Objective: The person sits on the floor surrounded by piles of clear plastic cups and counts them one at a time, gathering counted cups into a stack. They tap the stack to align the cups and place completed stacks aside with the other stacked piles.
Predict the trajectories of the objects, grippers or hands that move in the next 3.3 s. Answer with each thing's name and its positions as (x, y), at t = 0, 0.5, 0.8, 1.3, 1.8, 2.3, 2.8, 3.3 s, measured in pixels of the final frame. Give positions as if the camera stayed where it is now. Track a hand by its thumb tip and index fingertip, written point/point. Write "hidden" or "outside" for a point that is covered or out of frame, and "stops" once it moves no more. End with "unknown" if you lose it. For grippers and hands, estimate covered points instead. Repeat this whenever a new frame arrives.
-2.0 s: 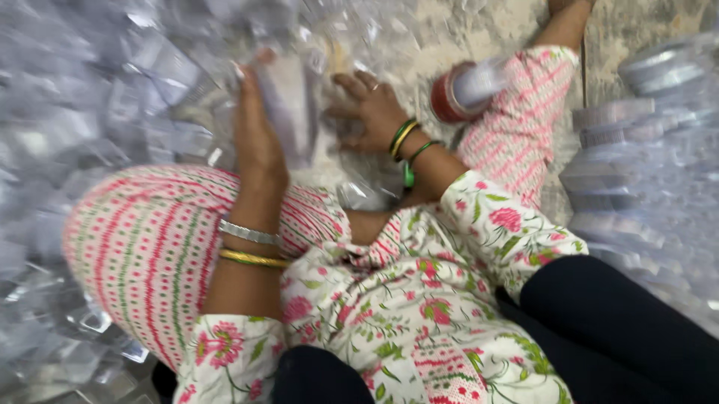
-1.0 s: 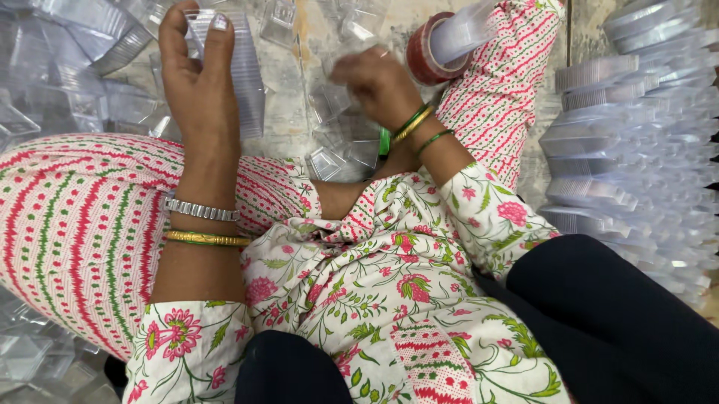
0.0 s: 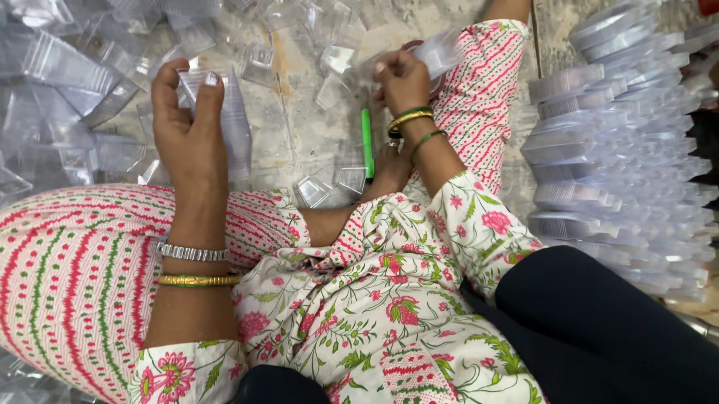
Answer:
stack of clear plastic cups: (225, 121) (251, 139) (269, 159) (261, 135) (290, 148) (309, 157) (308, 150) (316, 134)
single clear plastic cup: (368, 76) (319, 112) (305, 110) hidden hidden hidden hidden hidden
left hand: (212, 83)/(188, 60) (257, 109)/(235, 94) (286, 141)/(258, 110) (224, 81)/(243, 79) (259, 98)/(287, 102) (239, 112)/(249, 93) (233, 116)/(291, 133) (237, 120)/(296, 119)
right hand: (374, 59)/(375, 59) (317, 114)/(317, 99) (318, 113)/(309, 104) (337, 82)/(318, 54) (317, 95)/(310, 97) (336, 157)/(323, 101) (343, 152)/(331, 96) (348, 130)/(346, 96)

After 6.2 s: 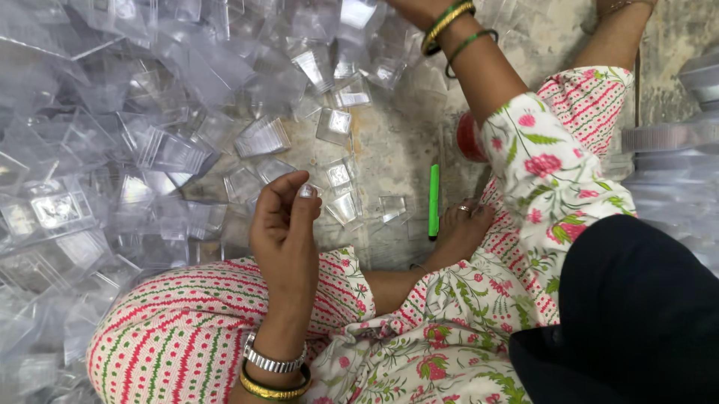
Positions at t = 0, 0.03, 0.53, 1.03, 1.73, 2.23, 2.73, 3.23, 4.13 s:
stack of clear plastic cups: hidden hidden hidden hidden hidden (393, 189) (382, 189) (396, 242) (381, 251)
left hand: (307, 195)/(305, 177) (308, 195)/(306, 176) (309, 191)/(306, 175) (293, 191)/(289, 174) (509, 369)/(516, 349) (380, 282)/(377, 265) (362, 316)/(356, 285) (397, 288)/(394, 225) (392, 270)/(382, 236)

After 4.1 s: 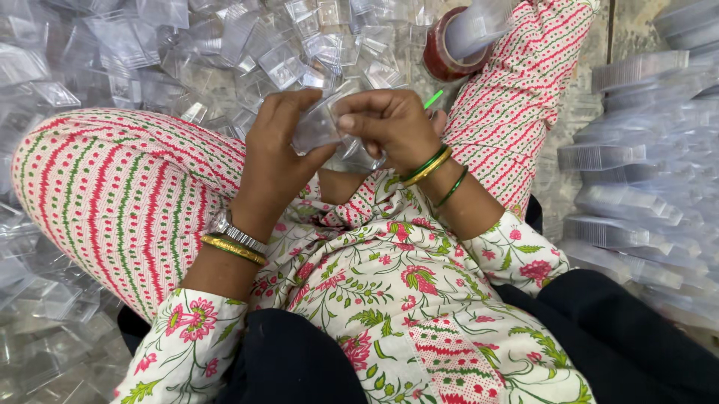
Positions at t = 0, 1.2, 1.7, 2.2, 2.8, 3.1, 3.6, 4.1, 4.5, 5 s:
stack of clear plastic cups: (322, 123) hidden hidden hidden (295, 125) (276, 108) (257, 80) (245, 85) (243, 81) (247, 78)
left hand: (334, 146)/(318, 92) (284, 222)/(278, 204) (128, 182)/(113, 176) (276, 115)/(261, 85) (270, 77)/(297, 77) (284, 71)/(282, 72) (244, 45)/(242, 36) (219, 39)/(229, 44) (214, 23)/(218, 45) (224, 27)/(225, 50)
right hand: (345, 121)/(339, 111) (467, 27)/(482, 21) (361, 217)/(350, 200) (364, 92)/(355, 89) (332, 136)/(316, 110) (363, 64)/(358, 52) (340, 66)/(323, 50) (359, 82)/(361, 77) (316, 79)/(302, 72) (329, 79)/(330, 71)

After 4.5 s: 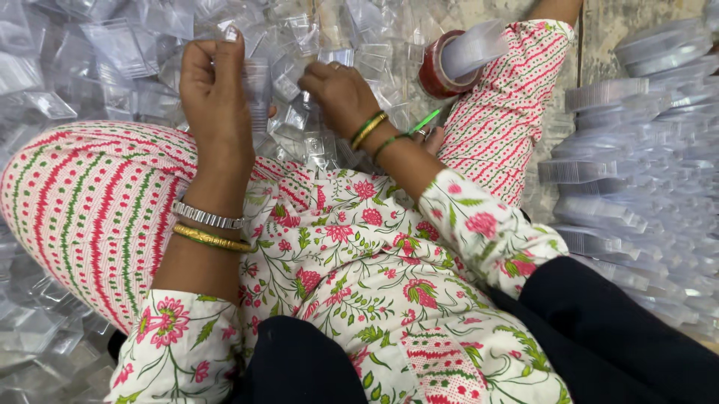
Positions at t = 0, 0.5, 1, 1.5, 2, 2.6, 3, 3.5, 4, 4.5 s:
stack of clear plastic cups: (254, 94) (258, 92) (260, 96) (318, 124) (322, 117) (314, 126) (243, 88) (254, 95) (268, 97) (300, 105)
left hand: (229, 37)/(230, 58) (238, 40)/(236, 62) (241, 47)/(239, 71) (338, 139)/(321, 103) (329, 113)/(311, 116) (302, 80)/(317, 84) (194, 43)/(220, 42) (209, 43)/(233, 44) (247, 44)/(255, 58) (325, 106)/(300, 54)
right hand: (318, 93)/(305, 85) (331, 93)/(334, 86) (365, 135)/(352, 121) (354, 107)/(359, 92) (369, 89)/(358, 83) (344, 97)/(327, 96) (301, 99)/(283, 73) (323, 98)/(317, 84) (311, 79)/(306, 71) (338, 116)/(327, 110)

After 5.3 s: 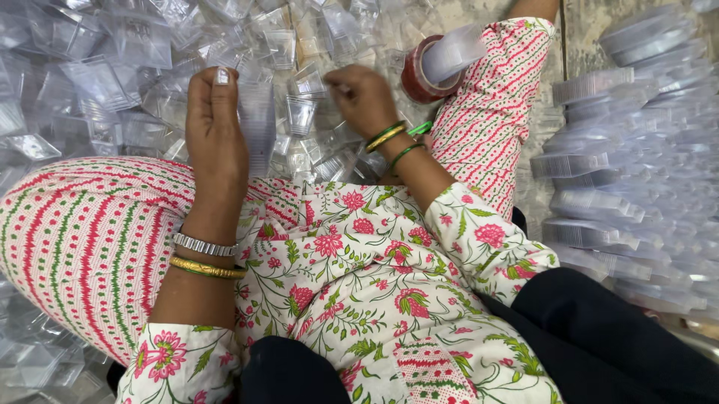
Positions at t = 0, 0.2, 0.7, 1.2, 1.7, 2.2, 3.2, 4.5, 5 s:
stack of clear plastic cups: (255, 123) (259, 134) (286, 147) (264, 135) (290, 155) (290, 141) (308, 150) (349, 107) (351, 106)
single clear plastic cup: hidden hidden hidden (344, 120) (329, 93) hidden hidden hidden hidden
left hand: (222, 80)/(235, 80) (237, 82)/(246, 86) (283, 108)/(281, 89) (251, 95)/(237, 78) (295, 126)/(280, 100) (252, 97)/(277, 85) (252, 95)/(293, 92) (311, 139)/(320, 141) (307, 134)/(317, 139)
right hand: (335, 90)/(326, 77) (306, 119)/(301, 94) (338, 72)/(337, 78) (353, 123)/(342, 99) (355, 99)/(347, 81) (363, 98)/(356, 80) (330, 181)/(313, 85) (362, 141)/(351, 110) (365, 141)/(353, 103)

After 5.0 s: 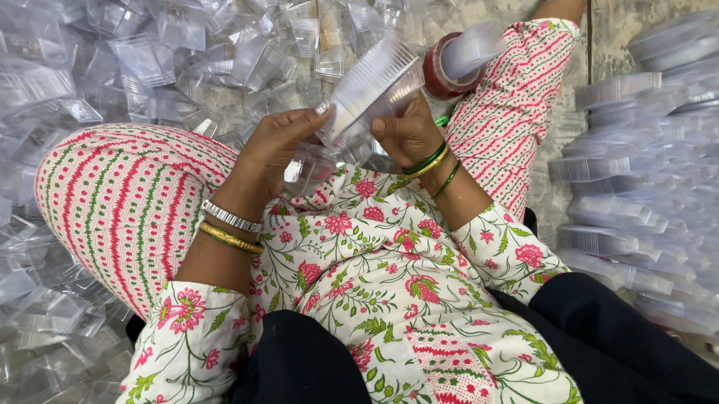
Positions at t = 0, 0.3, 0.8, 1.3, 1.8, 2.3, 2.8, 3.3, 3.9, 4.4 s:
stack of clear plastic cups: (368, 92) (371, 91) (395, 128) (383, 131) (388, 122) (435, 75) (342, 113) (334, 150) (329, 138) (335, 144)
left hand: (324, 116)/(334, 123) (323, 112)/(333, 123) (317, 98)/(322, 98) (330, 117)/(328, 102) (337, 122)/(331, 108) (322, 114)/(321, 107) (277, 82)/(338, 96) (284, 92)/(333, 103) (308, 115)/(324, 90) (306, 131)/(331, 88)
right hand: (379, 126)/(371, 89) (387, 117)/(378, 106) (436, 126)/(366, 97) (419, 122)/(362, 119) (422, 116)/(364, 104) (465, 82)/(402, 40) (354, 148)/(359, 64) (368, 160)/(339, 90) (370, 154)/(368, 59) (367, 157)/(342, 79)

